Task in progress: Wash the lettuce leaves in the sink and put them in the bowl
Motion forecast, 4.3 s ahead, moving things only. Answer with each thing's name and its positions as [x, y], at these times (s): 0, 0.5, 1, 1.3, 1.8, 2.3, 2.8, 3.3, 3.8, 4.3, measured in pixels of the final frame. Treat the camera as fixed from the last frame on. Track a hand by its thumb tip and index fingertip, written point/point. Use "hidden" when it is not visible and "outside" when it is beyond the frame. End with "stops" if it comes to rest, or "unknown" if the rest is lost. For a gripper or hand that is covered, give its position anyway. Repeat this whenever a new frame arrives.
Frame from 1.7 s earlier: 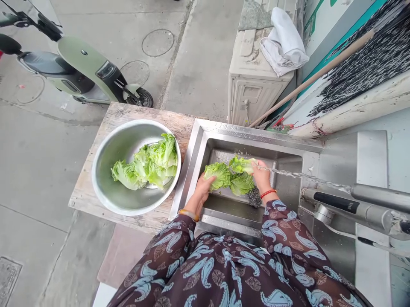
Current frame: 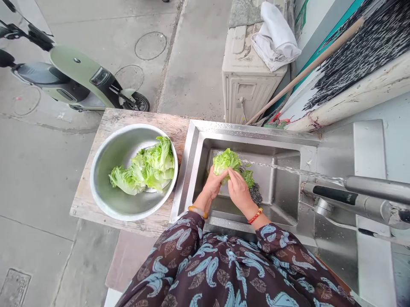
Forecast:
bunch of lettuce leaves: [225, 163] [257, 165] [219, 165] [217, 167] [212, 177] [217, 177] [218, 176] [220, 176] [221, 171] [215, 173]
lettuce leaf: [247, 177] [247, 177] [243, 175] [237, 175] [229, 162] [234, 163] [247, 162] [247, 174] hidden hidden
left hand: [226, 170]/[222, 164] [252, 177]/[256, 159] [219, 170]/[212, 163] [217, 172]/[211, 166] [215, 181]/[209, 175] [217, 182]/[210, 175] [219, 181]/[211, 174] [222, 181]/[212, 173] [220, 177]/[214, 169] [214, 177]/[208, 170]
right hand: [231, 180]/[226, 168] [274, 178]/[272, 174] [238, 191]/[233, 186] [244, 181]/[241, 177] [241, 162]/[243, 158] [251, 173]/[244, 174] [263, 173]/[255, 172] [255, 177]/[252, 175] [226, 180]/[219, 175] [243, 197]/[238, 195]

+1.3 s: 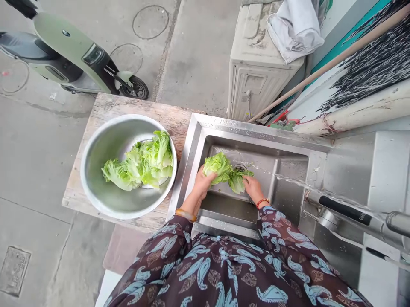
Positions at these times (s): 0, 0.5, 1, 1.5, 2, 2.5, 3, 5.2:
bunch of lettuce leaves: [218, 167] [212, 177] [217, 178] [219, 177] [220, 177] [222, 172] [216, 174] hidden
lettuce leaf: [240, 179] [235, 171] [246, 177] [262, 179] [254, 185] hidden hidden hidden
lettuce leaf: hidden [238, 184] [238, 184] [238, 184] [238, 184] [238, 184] [238, 184] [242, 172]
left hand: [218, 173]/[211, 165] [215, 182]/[208, 175] [217, 183]/[209, 175] [219, 182]/[210, 173] [222, 182]/[212, 173] [222, 180]/[215, 170] [215, 179]/[209, 170] unknown
right hand: [244, 181]/[241, 177] [245, 164]/[247, 159] [255, 178]/[247, 178] [269, 180]/[260, 177] [258, 180]/[255, 178] [228, 184]/[221, 177] [242, 198]/[238, 195] [261, 176]/[256, 174]

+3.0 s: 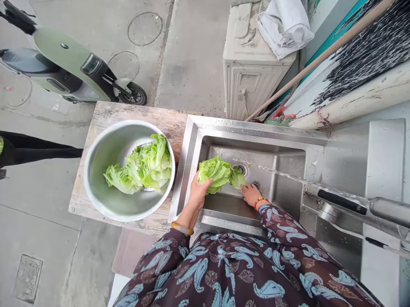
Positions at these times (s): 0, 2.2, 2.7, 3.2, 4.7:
bunch of lettuce leaves: [215, 173] hidden [227, 181] [241, 188] [143, 186]
lettuce leaf: [238, 178] [239, 170] hidden hidden hidden
right hand: [243, 196]/[238, 194] [258, 173]/[253, 171] [231, 193]/[232, 188] [268, 197]/[254, 186] [212, 175]/[211, 181]

